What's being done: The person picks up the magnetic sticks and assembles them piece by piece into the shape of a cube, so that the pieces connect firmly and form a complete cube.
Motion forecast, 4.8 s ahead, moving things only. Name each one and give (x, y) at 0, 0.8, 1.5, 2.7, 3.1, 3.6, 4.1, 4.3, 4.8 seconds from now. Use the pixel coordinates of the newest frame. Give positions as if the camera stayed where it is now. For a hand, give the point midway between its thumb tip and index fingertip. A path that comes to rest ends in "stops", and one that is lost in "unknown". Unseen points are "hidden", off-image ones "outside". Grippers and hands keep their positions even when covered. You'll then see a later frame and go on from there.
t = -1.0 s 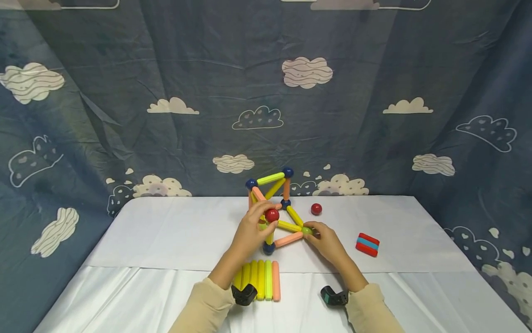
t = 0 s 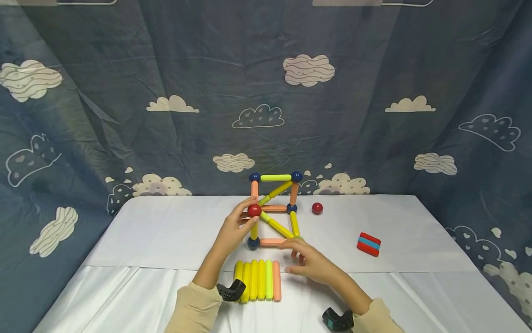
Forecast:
long pink magnetic stick: (277, 280) (284, 247) (280, 212) stops
red magnetic ball: (318, 208) (318, 208) (318, 208) (318, 208) (319, 207) (309, 208) stops
left hand: (266, 209) (266, 209) (267, 209) (279, 211) stops
right hand: (289, 256) (295, 250) (290, 213) (322, 204) (324, 205) (316, 206) (320, 216) (312, 238) (279, 269)

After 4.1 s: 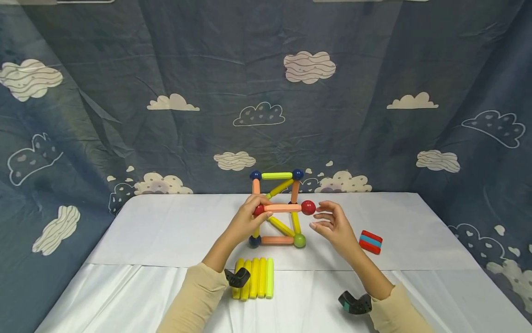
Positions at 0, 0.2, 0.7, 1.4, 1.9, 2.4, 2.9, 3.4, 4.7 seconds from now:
long lime green magnetic stick: (269, 277) (269, 277) (269, 277) (286, 258) (306, 225) stops
long yellow magnetic stick: (239, 265) (239, 265) (239, 265) (239, 265) (239, 265) (239, 265) (239, 265) (239, 265) (234, 253)
short red magnetic stick: (370, 248) (370, 248) (370, 248) (370, 248) (370, 248) (370, 248) (370, 248) (370, 248) (313, 242)
left hand: (279, 209) (279, 209) (279, 209) (279, 209) (279, 209) (280, 208) (263, 207) (252, 263) (242, 242)
right hand: (321, 214) (313, 236) (280, 267) (289, 242) (311, 219) (313, 213) (328, 218) (362, 238) (316, 241)

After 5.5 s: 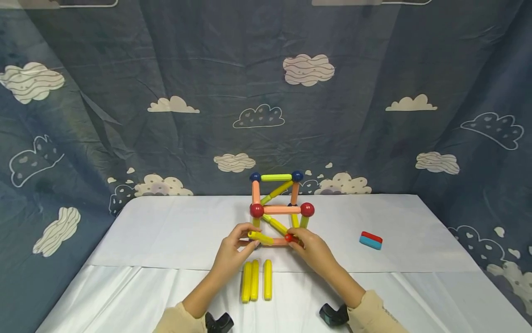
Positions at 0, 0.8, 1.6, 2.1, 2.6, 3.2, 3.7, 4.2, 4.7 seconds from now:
long pink magnetic stick: (282, 210) (282, 210) (282, 210) (282, 210) (281, 211) (272, 208) (264, 200) (263, 198) (259, 194)
red magnetic ball: (308, 210) (308, 210) (308, 210) (308, 210) (306, 212) (295, 217) (275, 217) (274, 216) (267, 213)
long lime green magnetic stick: (304, 223) (304, 223) (304, 223) (303, 226) (302, 230) (294, 234) (277, 234) (275, 234) (268, 232)
long yellow magnetic stick: (261, 238) (276, 231) (272, 223) (273, 224) (273, 223) (268, 217) (263, 210) (263, 209) hidden
short red magnetic stick: (290, 238) (291, 236) (289, 233) (289, 234) (290, 235) (283, 234) (270, 230) (268, 231) hidden
left hand: (266, 234) (280, 226) (270, 211) (269, 211) (269, 212) (263, 203) (260, 190) (277, 205) (277, 212)
right hand: (295, 239) (290, 234) (286, 230) (296, 223) (310, 213) (301, 218) (283, 218) (318, 197) (319, 202)

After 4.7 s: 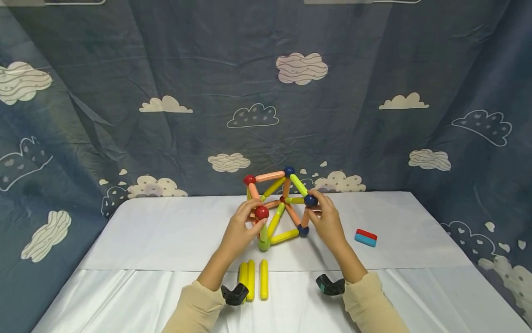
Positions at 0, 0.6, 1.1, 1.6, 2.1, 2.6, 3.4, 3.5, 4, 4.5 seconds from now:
red magnetic ball: (262, 213) (254, 211) stops
long lime green magnetic stick: (263, 232) (253, 230) stops
long yellow magnetic stick: (244, 276) (244, 276) (244, 276) (244, 276) (244, 276) (244, 276) (244, 276) (244, 276) (244, 276) (234, 285)
long yellow magnetic stick: (264, 279) (264, 279) (264, 279) (267, 284) (273, 231) (278, 209) stops
left hand: (272, 211) (265, 210) (263, 210) (262, 210) (262, 209) (261, 210) (256, 209) (250, 213) (251, 261) (253, 274)
right hand: (314, 200) (307, 211) (283, 251) (275, 279) (283, 232) (289, 212) (299, 212) (309, 214) (358, 230) (366, 240)

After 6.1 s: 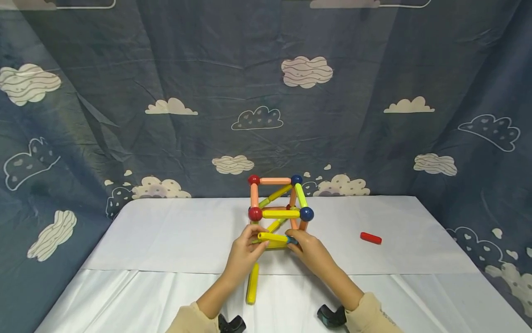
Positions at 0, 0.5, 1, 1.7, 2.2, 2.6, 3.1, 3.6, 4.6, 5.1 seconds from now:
left hand: (275, 235) (278, 231) (287, 239) (280, 231) (270, 215) (269, 215) (268, 215) (265, 216) (263, 219) (264, 259)
right hand: (293, 240) (292, 239) (291, 239) (287, 238) (286, 234) (287, 235) (287, 234) (285, 234) (320, 233) (362, 231)

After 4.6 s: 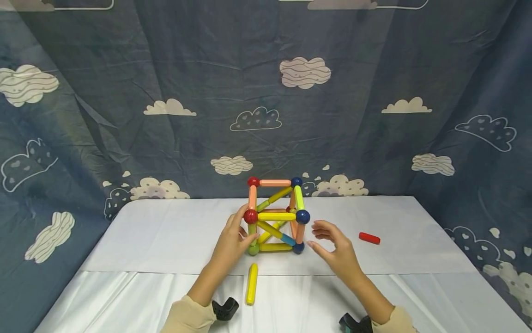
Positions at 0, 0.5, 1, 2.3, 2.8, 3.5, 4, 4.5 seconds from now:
long yellow magnetic stick: (252, 284) (252, 284) (250, 283) (256, 188) (271, 181) (269, 182) (267, 188) (270, 192)
short red magnetic stick: (369, 238) (369, 238) (367, 242) (294, 198) (290, 201) (289, 199) hidden hidden
left hand: (261, 219) (263, 260) (266, 271) (259, 178) (275, 172) (267, 172) (266, 184) (267, 185)
right hand: (318, 233) (361, 231) (370, 239) (298, 197) (293, 201) (281, 187) (276, 191) (277, 193)

